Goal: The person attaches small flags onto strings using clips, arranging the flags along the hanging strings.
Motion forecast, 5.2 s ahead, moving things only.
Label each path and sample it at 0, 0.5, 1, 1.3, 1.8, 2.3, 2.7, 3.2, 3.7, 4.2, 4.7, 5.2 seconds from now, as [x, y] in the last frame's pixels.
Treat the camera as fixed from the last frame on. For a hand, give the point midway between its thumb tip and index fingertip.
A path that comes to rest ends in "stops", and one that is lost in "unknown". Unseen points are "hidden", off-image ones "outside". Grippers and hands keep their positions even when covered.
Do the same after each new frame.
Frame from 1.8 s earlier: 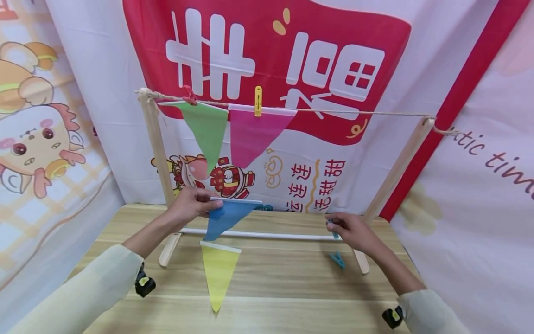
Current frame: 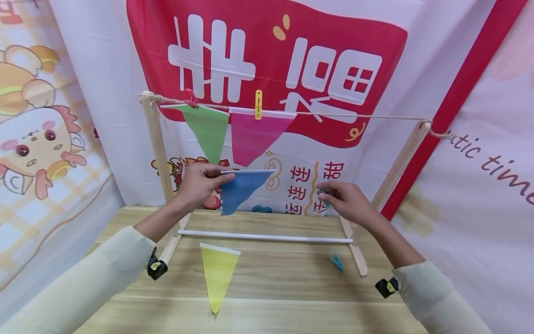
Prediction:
blue triangular flag: [240, 187] [247, 181] [253, 176] [258, 172] [267, 166] [277, 163] [285, 155] [292, 151] [297, 150] [307, 145] [313, 142] [314, 140]
light blue clothespin: [325, 199] [325, 190] [326, 178] [328, 171] [327, 159] [329, 149] [329, 142] [330, 134] [331, 123] [329, 109] [326, 104] [325, 103]
left hand: [230, 173] [235, 166] [242, 158] [247, 155] [256, 150] [266, 145] [273, 138] [279, 130] [282, 129] [291, 124] [296, 120] [297, 118]
right hand: [313, 193] [312, 184] [312, 171] [314, 163] [314, 150] [316, 140] [316, 133] [319, 124] [318, 112] [318, 95] [317, 88] [319, 82]

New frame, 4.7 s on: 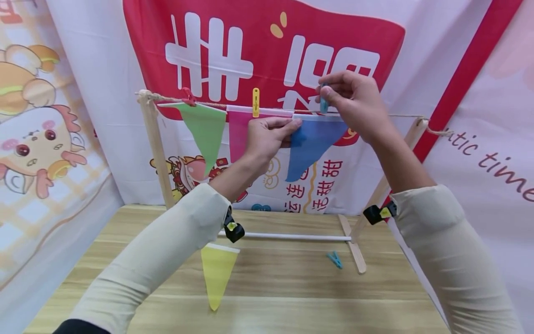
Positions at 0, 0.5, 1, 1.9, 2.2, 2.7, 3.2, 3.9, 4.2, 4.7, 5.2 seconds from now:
left hand: [294, 118] [294, 116] [294, 116] [294, 115] [294, 115] [289, 117] [286, 121] [281, 127] [278, 130] [275, 134] [272, 137]
right hand: [314, 86] [317, 79] [313, 85] [313, 94] [313, 93] [315, 90] [320, 86] [332, 83] [332, 89] [325, 99] [321, 112]

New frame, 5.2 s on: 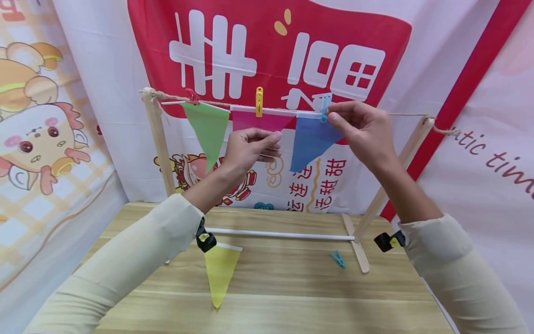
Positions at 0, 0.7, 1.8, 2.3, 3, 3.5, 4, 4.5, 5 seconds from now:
left hand: [275, 135] [270, 141] [262, 153] [258, 158] [250, 168] [243, 175] [236, 180] [232, 187] [232, 191]
right hand: [324, 110] [320, 128] [320, 150] [320, 159] [319, 172] [319, 178] [320, 182] [322, 192] [324, 196]

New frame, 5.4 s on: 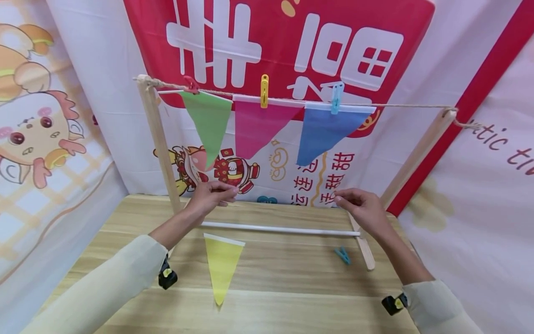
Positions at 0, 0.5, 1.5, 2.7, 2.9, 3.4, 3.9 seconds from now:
left hand: [233, 190] [232, 193] [231, 205] [231, 222] [230, 225] [223, 233] [218, 237]
right hand: [330, 196] [329, 203] [330, 216] [330, 234] [331, 238] [334, 241] [336, 243]

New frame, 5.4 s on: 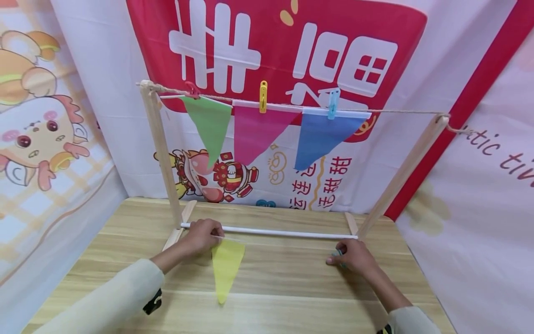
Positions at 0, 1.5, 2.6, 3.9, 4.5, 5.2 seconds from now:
yellow triangular flag: [226, 264] [244, 247] [254, 232] [276, 224] [285, 218] [295, 212]
teal clothespin: [337, 254] [339, 249] [343, 229] [347, 210] [348, 201] [350, 193]
left hand: [218, 238] [229, 225] [237, 208] [257, 200] [265, 192] [277, 183]
right hand: [327, 255] [330, 248] [332, 227] [335, 204] [335, 194] [336, 187]

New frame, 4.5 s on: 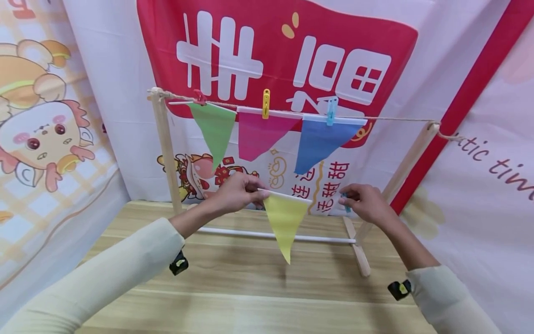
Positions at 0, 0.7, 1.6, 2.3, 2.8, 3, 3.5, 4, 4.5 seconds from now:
yellow triangular flag: [286, 220] [296, 213] [311, 195] [315, 189] [322, 187] [326, 186] [333, 182] [339, 178] [350, 176]
teal clothespin: [346, 204] [348, 197] [352, 186] [358, 174] [364, 167] [363, 164] [369, 153] [376, 146] [381, 139]
left hand: [266, 195] [278, 186] [286, 170] [290, 164] [297, 161] [301, 160] [308, 156] [314, 152] [326, 149]
right hand: [334, 197] [335, 191] [339, 180] [345, 168] [351, 160] [351, 157] [358, 143] [366, 134] [371, 127]

